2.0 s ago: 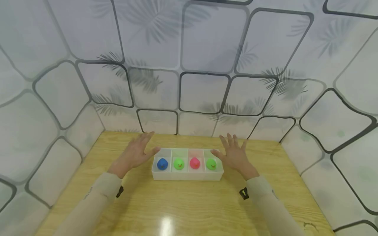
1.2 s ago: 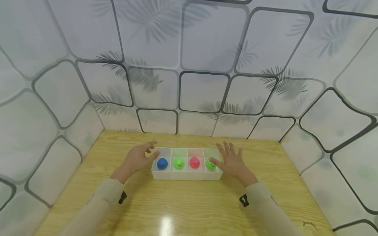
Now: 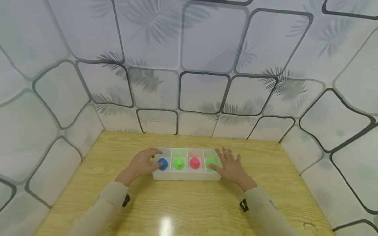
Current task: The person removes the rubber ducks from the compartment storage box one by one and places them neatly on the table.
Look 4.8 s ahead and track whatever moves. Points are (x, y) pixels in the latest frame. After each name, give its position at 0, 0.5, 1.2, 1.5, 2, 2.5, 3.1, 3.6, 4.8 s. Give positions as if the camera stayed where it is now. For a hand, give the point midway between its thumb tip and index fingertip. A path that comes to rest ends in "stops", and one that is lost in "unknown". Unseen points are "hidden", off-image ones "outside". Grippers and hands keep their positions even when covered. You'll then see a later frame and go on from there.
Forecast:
blue rubber duck: (163, 165) (163, 165) (163, 165) (162, 164) (162, 163) (163, 163) (163, 162) (163, 157) (150, 150)
left hand: (162, 158) (162, 160) (162, 162) (163, 162) (163, 164) (163, 164) (164, 163) (164, 157) (150, 149)

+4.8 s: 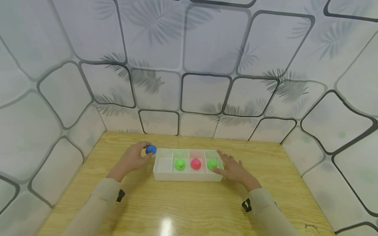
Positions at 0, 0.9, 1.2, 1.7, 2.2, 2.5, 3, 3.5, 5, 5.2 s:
blue rubber duck: (151, 150) (143, 154) (142, 156) stops
left hand: (152, 149) (144, 154) (143, 156) (144, 158) (145, 158) (144, 158) (144, 155) (154, 150) (176, 156) (177, 156)

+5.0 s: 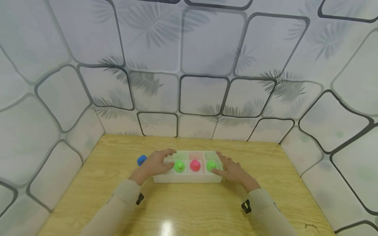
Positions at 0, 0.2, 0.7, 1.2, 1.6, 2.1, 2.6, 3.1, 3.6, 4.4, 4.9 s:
green rubber duck: (180, 166) (180, 166) (180, 166) (180, 166) (179, 166) (180, 166) (180, 165) (180, 161) (177, 156) (158, 151) (149, 152)
left hand: (175, 158) (176, 158) (179, 163) (180, 165) (181, 166) (182, 167) (182, 166) (181, 162) (179, 156) (160, 151) (150, 152)

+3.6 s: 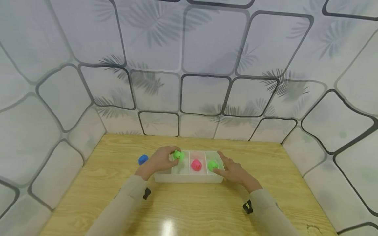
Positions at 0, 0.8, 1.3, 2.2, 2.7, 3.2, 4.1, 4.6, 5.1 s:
green rubber duck: (178, 155) (160, 150) (150, 152) (137, 152) (134, 153) (133, 157) stops
left hand: (180, 156) (161, 151) (151, 151) (138, 153) (135, 154) (132, 157) (132, 158) (132, 158) (135, 151)

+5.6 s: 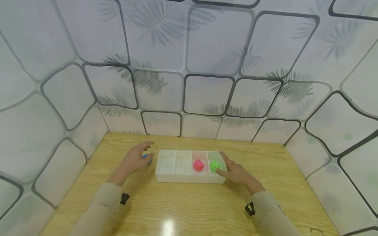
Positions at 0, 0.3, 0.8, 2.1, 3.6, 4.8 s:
left hand: (154, 148) (163, 149) (175, 152) (195, 159) (200, 164) (203, 168)

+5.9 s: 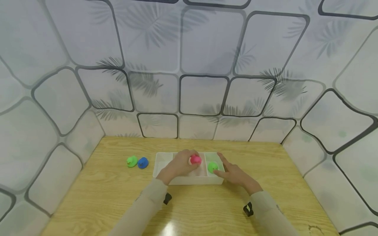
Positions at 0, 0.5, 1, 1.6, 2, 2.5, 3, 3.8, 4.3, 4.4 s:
pink rubber duck: (196, 160) (193, 158) (186, 153) (175, 151) (166, 149) (154, 149) (144, 149) (127, 151) (123, 154) (123, 154)
left hand: (199, 162) (196, 160) (188, 153) (177, 151) (167, 149) (156, 149) (144, 148) (127, 151) (123, 153) (123, 154)

